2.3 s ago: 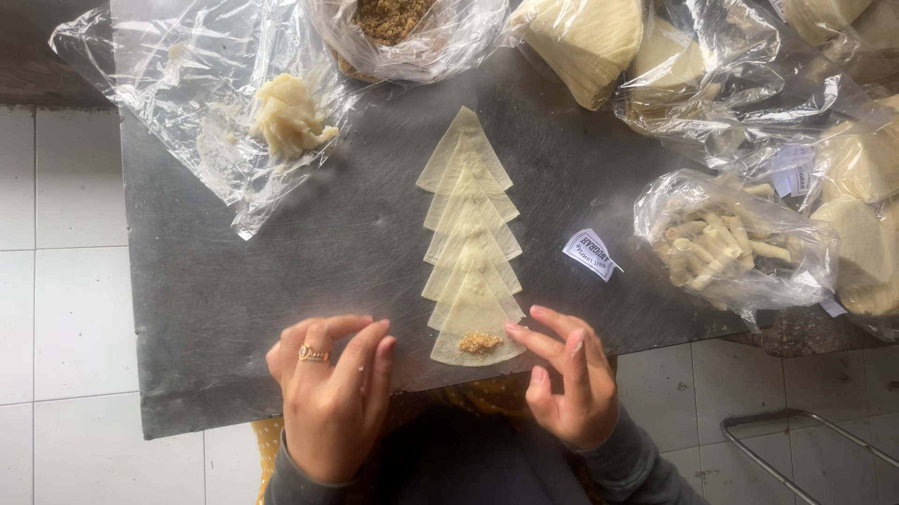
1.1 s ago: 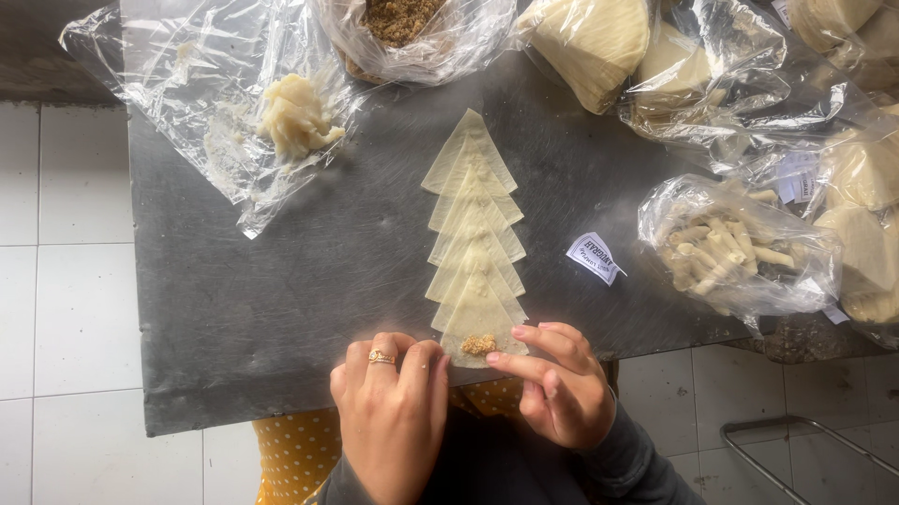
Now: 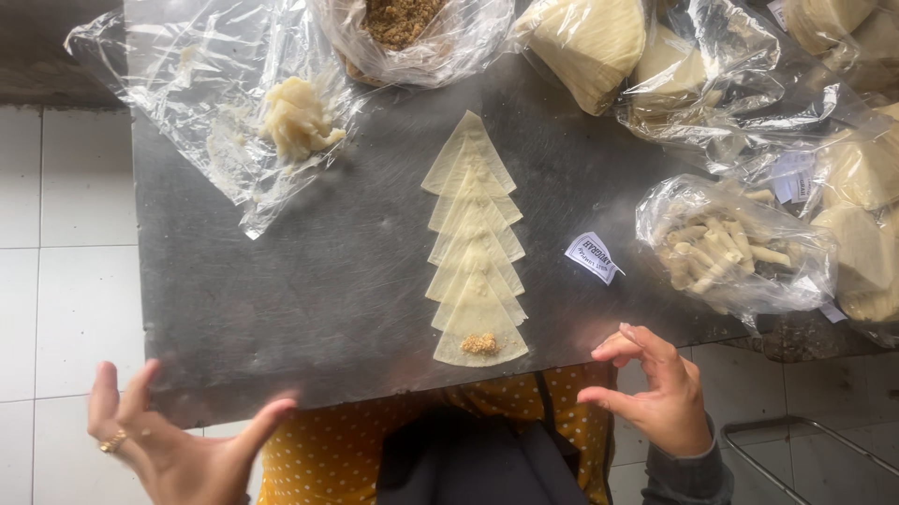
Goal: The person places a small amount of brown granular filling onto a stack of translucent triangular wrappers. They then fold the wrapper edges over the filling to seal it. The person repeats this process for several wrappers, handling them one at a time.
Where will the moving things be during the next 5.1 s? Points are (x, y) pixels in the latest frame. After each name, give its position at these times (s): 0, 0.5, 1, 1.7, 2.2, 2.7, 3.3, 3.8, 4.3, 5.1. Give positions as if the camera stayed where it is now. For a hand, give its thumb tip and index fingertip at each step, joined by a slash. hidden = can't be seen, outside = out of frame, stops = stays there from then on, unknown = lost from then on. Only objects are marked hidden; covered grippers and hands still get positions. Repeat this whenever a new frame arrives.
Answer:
left hand: (290, 398)/(161, 360) (222, 402)/(132, 373) (211, 427)/(180, 413) (449, 360)/(439, 360) (461, 362)/(449, 353) (474, 372)/(473, 361) (467, 376)/(475, 357) (470, 368)/(476, 352) (470, 365)/(474, 357) (472, 355)/(473, 345)
right hand: (585, 398)/(627, 320) (587, 394)/(630, 323) (547, 369)/(558, 340) (521, 361)/(556, 310) (505, 358)/(557, 305) (501, 357)/(537, 312) (496, 358)/(511, 327) (485, 373)/(495, 328) (495, 358)/(507, 271) (494, 354)/(501, 297)

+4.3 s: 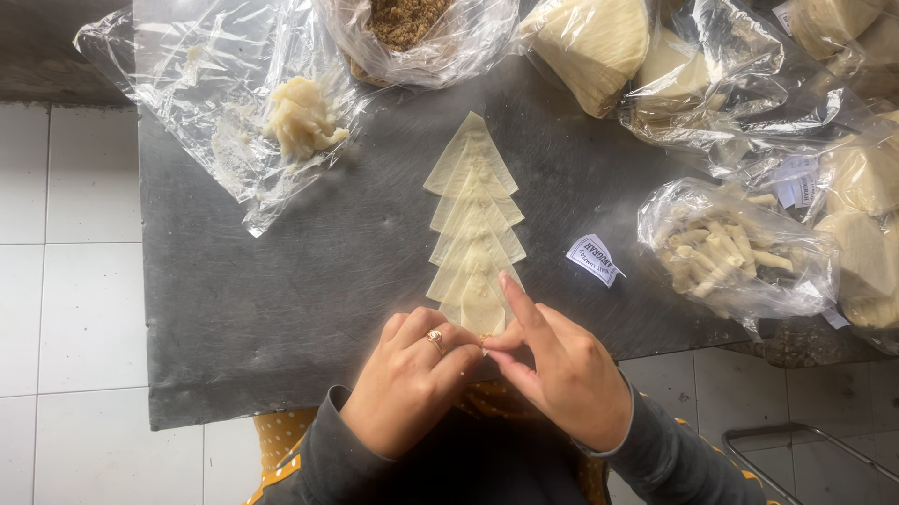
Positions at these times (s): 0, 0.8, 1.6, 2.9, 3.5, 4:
left hand: (470, 363)/(474, 355) (471, 354)/(472, 344) (465, 358)/(475, 337) (469, 355)/(467, 339) (471, 340)/(472, 341) (469, 343)/(475, 334)
right hand: (495, 357)/(507, 271) (494, 352)/(501, 296) (492, 358)/(498, 292) (492, 350)/(487, 269) (492, 342)/(506, 297) (487, 340)/(499, 319)

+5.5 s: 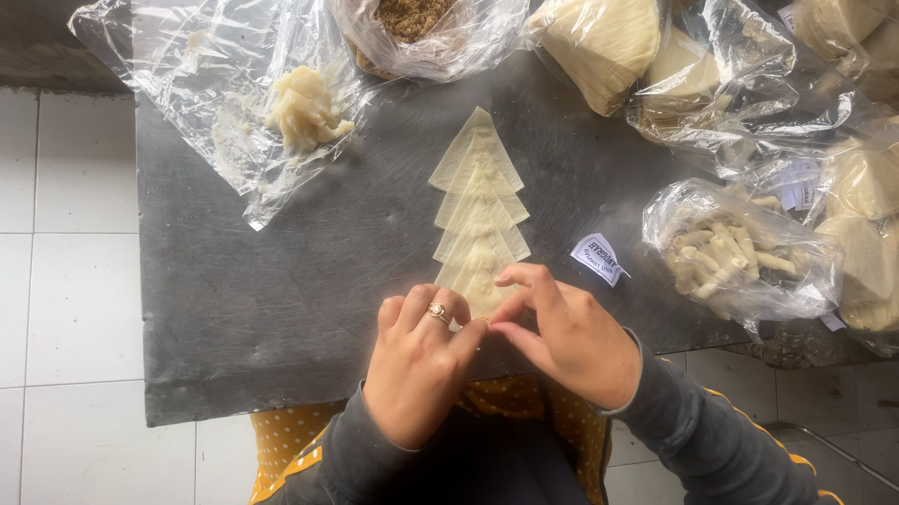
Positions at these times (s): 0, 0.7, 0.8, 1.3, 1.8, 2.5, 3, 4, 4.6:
left hand: (470, 335)/(480, 323) (467, 327)/(480, 318) (466, 329)/(486, 312) (468, 331)/(481, 319) (472, 329)/(482, 320) (467, 326)/(476, 317) (465, 322)/(476, 316) (470, 318)/(465, 328) (468, 319)/(463, 331)
right hand: (500, 329)/(509, 277) (504, 325)/(514, 306) (503, 325)/(513, 303) (512, 332)/(541, 296) (504, 337)/(515, 338) (496, 325)/(511, 303) (494, 327)/(504, 296) (493, 333)/(518, 332) (501, 325)/(531, 316)

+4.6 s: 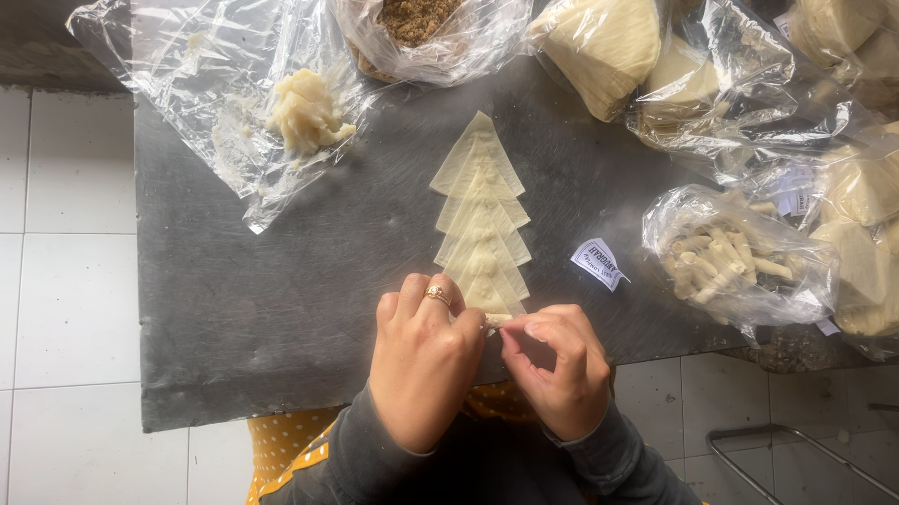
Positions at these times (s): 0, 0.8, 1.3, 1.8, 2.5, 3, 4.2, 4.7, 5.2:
translucent triangular wrapper: (493, 314) (493, 313) (486, 307) (484, 306) (485, 300) (488, 301) (486, 290) (487, 289) (482, 281)
left hand: (469, 325)/(464, 337) (467, 324)/(464, 333) (466, 327)/(476, 318) (463, 319)/(465, 319) (462, 318)/(474, 314) (462, 309)/(463, 316) (466, 304)/(473, 303) (461, 299)/(467, 301) (454, 294)/(476, 278)
right hand: (503, 330)/(533, 322) (502, 334)/(520, 319) (498, 324)/(514, 288) (497, 313)/(506, 252) (495, 318)/(510, 292) (497, 318)/(510, 299) (493, 302)/(507, 295) (505, 301)/(527, 293) (516, 301)/(511, 281)

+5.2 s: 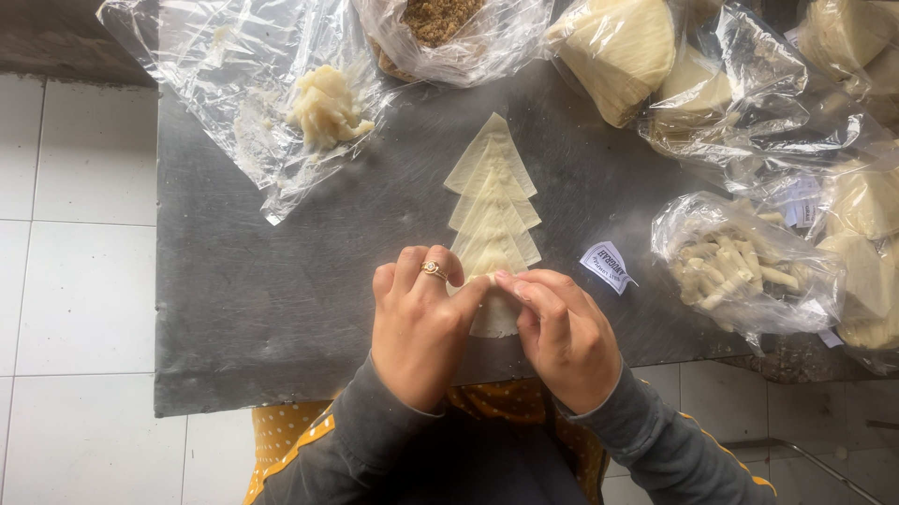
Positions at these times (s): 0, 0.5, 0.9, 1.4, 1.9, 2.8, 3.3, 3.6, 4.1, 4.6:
translucent triangular wrapper: (493, 278) (492, 271) (492, 267) (490, 258) (492, 253) (804, 278) hidden hidden hidden hidden
left hand: (465, 290)/(487, 274) (464, 288)/(480, 266) (464, 285)/(481, 262) (474, 287)/(478, 241) (477, 293)/(466, 234) (469, 297)/(448, 242) (453, 287)/(449, 268) (469, 354)/(471, 318) (464, 364)/(468, 327) (461, 359)/(456, 325)
right hand: (524, 298)/(522, 277) (531, 306)/(525, 278) (530, 297)/(558, 240) (510, 273)/(557, 201) (514, 260)/(558, 152) (817, 292)/outside (688, 310)/(811, 275) (532, 359)/(586, 315) (555, 339)/(619, 294) (613, 279)/(636, 224)

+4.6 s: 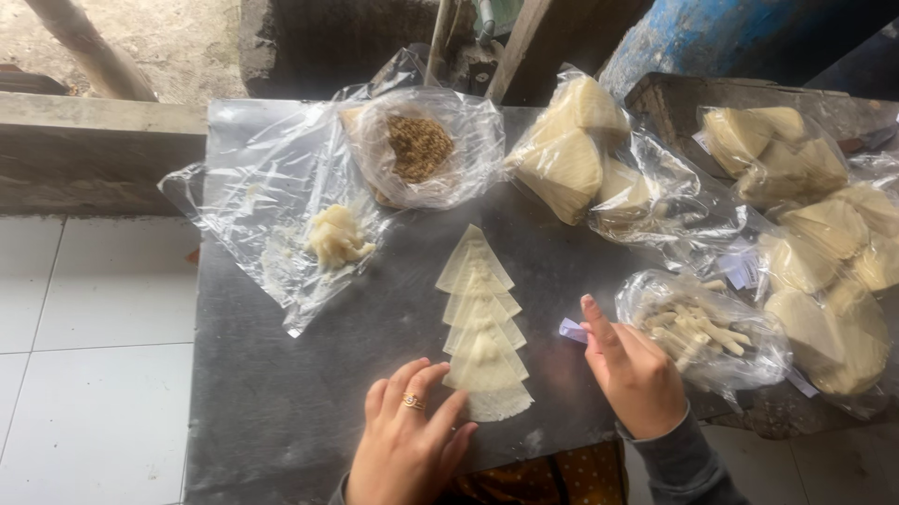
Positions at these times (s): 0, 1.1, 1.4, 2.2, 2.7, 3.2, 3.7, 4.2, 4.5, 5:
small white printed paper scoop: (573, 331) (420, 148) (452, 167) (504, 380) (498, 382) (497, 383) (497, 379) (532, 370) (522, 298) (462, 145)
left hand: (470, 428)/(461, 396) (469, 433)/(457, 404) (467, 434)/(457, 402) (470, 409)/(459, 382) (470, 409)/(460, 381) (470, 407)/(459, 378) (468, 406)/(457, 379) (469, 409)/(462, 378) (470, 412)/(461, 379) (467, 413)/(456, 385)
right hand: (590, 339)/(595, 291) (429, 145)/(426, 73) (469, 163)/(514, 82) (537, 386)/(533, 358) (534, 391)/(519, 373) (528, 410)/(496, 411) (529, 407)/(485, 395) (557, 371)/(609, 336) (546, 295)/(611, 251) (472, 142)/(452, 84)

